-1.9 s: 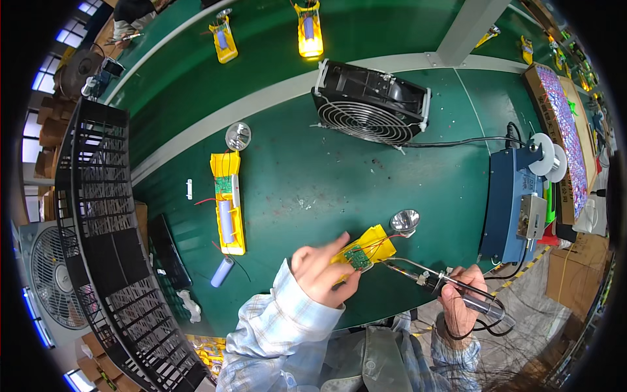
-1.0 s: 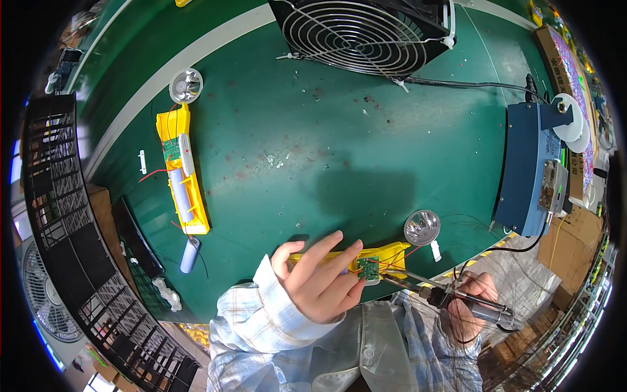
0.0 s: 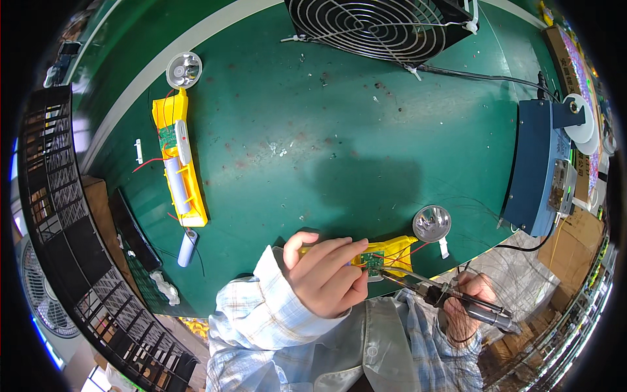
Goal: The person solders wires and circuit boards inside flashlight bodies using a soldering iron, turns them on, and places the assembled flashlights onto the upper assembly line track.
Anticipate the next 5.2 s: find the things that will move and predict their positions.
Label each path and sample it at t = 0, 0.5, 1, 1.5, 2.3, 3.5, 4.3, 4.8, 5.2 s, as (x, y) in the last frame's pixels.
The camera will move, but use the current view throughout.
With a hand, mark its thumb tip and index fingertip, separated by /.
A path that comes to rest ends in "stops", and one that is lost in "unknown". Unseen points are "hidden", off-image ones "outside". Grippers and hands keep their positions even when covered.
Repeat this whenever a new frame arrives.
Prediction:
soldering iron with solder feeder: (455, 300) (452, 301) (452, 300) (453, 300) (467, 312) (464, 309) (452, 302) stops
left hand: (358, 273)/(350, 278) (358, 272)/(352, 277) (354, 271)/(350, 278) (354, 269)/(350, 278) (354, 268)/(350, 275) (350, 283)/(351, 281) (347, 272)/(344, 278) stops
right hand: (442, 298)/(456, 296) (443, 298)/(457, 298) (442, 294)/(456, 297) (439, 287)/(455, 296) (476, 313)/(479, 309) (471, 305)/(477, 305) (448, 298)/(464, 302) (447, 294)/(462, 300) (454, 293)/(463, 300)

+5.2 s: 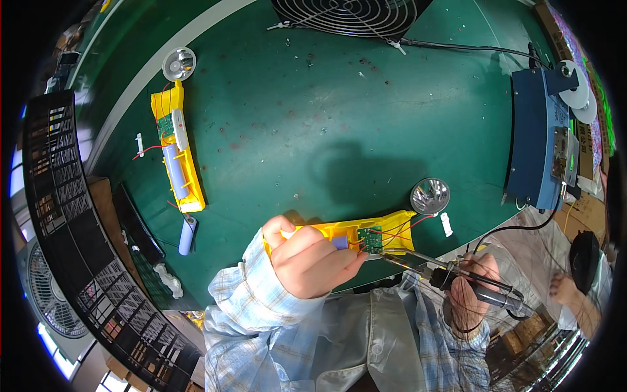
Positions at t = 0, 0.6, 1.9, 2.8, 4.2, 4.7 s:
soldering iron with solder feeder: (457, 281) (458, 282) (458, 282) (456, 281) (458, 279) (478, 284)
right hand: (459, 272)/(470, 280) (455, 272)/(471, 279) (463, 272)/(471, 283) (456, 271)/(470, 283) (448, 273)/(462, 277) (488, 285)/(494, 283)

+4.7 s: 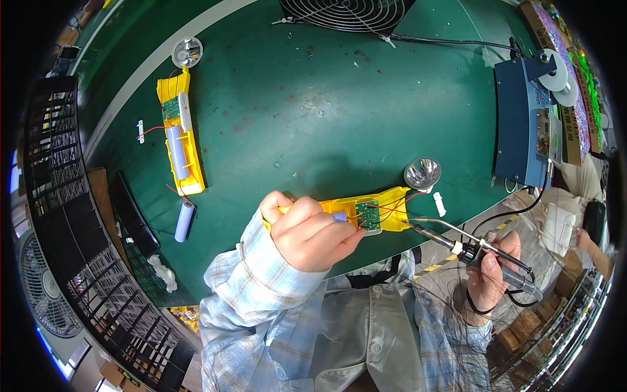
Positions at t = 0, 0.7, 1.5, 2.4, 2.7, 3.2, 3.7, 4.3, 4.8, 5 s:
soldering iron with solder feeder: (477, 257) (519, 271) (509, 241) (513, 265) (503, 264) (496, 266) (482, 252) (475, 247) (472, 240) (471, 239)
yellow flashlight body: (346, 215) (292, 103) hidden hidden outside stops
yellow flashlight body: hidden outside outside hidden (299, 53) (338, 201) (342, 217) (351, 201) (354, 199) (354, 195)
left hand: (348, 233)/(346, 234) (294, 168)/(236, 110) outside outside (272, 186)/(236, 136) (297, 237)/(301, 233) (267, 224)/(263, 220) (332, 195)/(334, 187) (340, 202)/(338, 190) (349, 229)/(351, 220)
right hand: (487, 255)/(492, 256) (529, 269)/(524, 275) (514, 237)/(512, 236) (514, 252)/(514, 255) (502, 254)/(497, 256) (493, 261)/(494, 260) (492, 255)/(490, 248) (485, 251)/(484, 242) (481, 244)/(481, 236) (483, 240)/(481, 234)

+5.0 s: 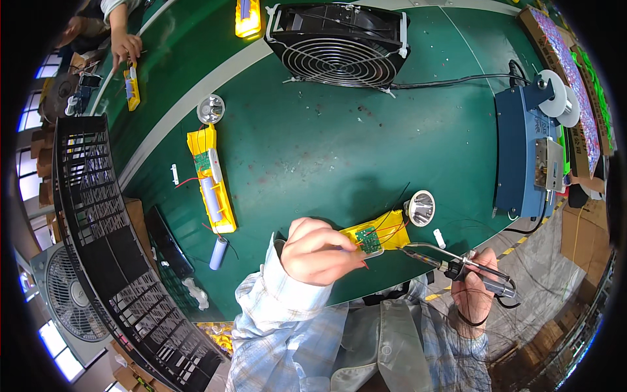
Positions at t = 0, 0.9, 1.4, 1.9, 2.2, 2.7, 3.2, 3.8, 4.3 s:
soldering iron with solder feeder: (464, 271) (452, 275) (445, 276) (444, 275) (443, 275) (442, 276) (439, 287) (448, 285) (448, 287)
left hand: (356, 264)/(357, 258) (348, 255)/(353, 253) stops
right hand: (473, 274)/(475, 266) (463, 270)/(466, 270) (440, 280)/(458, 275) (436, 277)/(453, 273) (441, 273)/(453, 276) (450, 274)/(449, 276) (424, 293)/(447, 286) (449, 287)/(464, 286) (455, 284)/(465, 289)

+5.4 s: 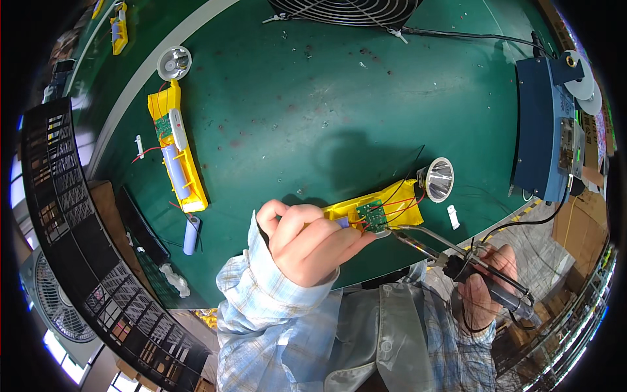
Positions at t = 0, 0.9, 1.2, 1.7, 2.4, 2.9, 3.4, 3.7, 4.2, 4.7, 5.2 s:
soldering iron with solder feeder: (467, 271) (462, 270) (463, 270) (459, 275) (452, 294) (452, 285) (463, 282) (462, 281) (469, 283) (519, 291) (512, 248)
yellow flashlight body: (355, 216) (356, 215) (355, 216) (356, 216) (358, 214) (359, 214) (357, 214) (358, 215) (362, 217) (291, 143) outside
left hand: (357, 244)/(348, 237) (357, 244)/(348, 236) (357, 243)/(349, 236) (358, 244)/(349, 237) (353, 236)/(350, 236) (362, 235)/(349, 236) (359, 237)/(346, 239) (358, 240)/(346, 239) (357, 252)/(350, 231) (272, 191)/(220, 146) outside
right hand: (468, 276)/(483, 270) (459, 273)/(475, 271) (462, 273)/(476, 271) (455, 280)/(472, 275) (428, 301)/(448, 291) (424, 302)/(453, 284) (450, 297)/(478, 286) (455, 293)/(475, 282) (465, 296)/(481, 286) (526, 300)/(524, 290) (513, 249)/(520, 244)

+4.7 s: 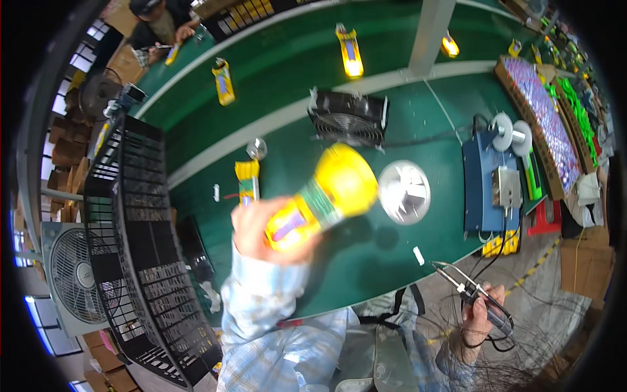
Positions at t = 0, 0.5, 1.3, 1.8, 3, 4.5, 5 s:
soldering iron with solder feeder: (476, 297) (474, 275) (472, 281) (480, 297) (430, 280) (424, 280) (421, 276)
yellow flashlight body: (318, 201) (290, 60) (295, 67) (295, 67) (295, 67) hidden hidden
yellow flashlight body: (223, 83) (223, 83) (215, 75) (364, 243) (353, 252) stops
left hand: (307, 222)/(293, 197) (297, 74)/(275, 71) (218, 89)/(213, 97) (326, 277)/(325, 250) (352, 260)/(351, 256) stops
right hand: (480, 299)/(485, 299) (473, 275)/(481, 272) (471, 279)/(472, 277) (485, 296)/(485, 296) (430, 274)/(438, 280) (417, 278)/(429, 280) (415, 278)/(430, 277)

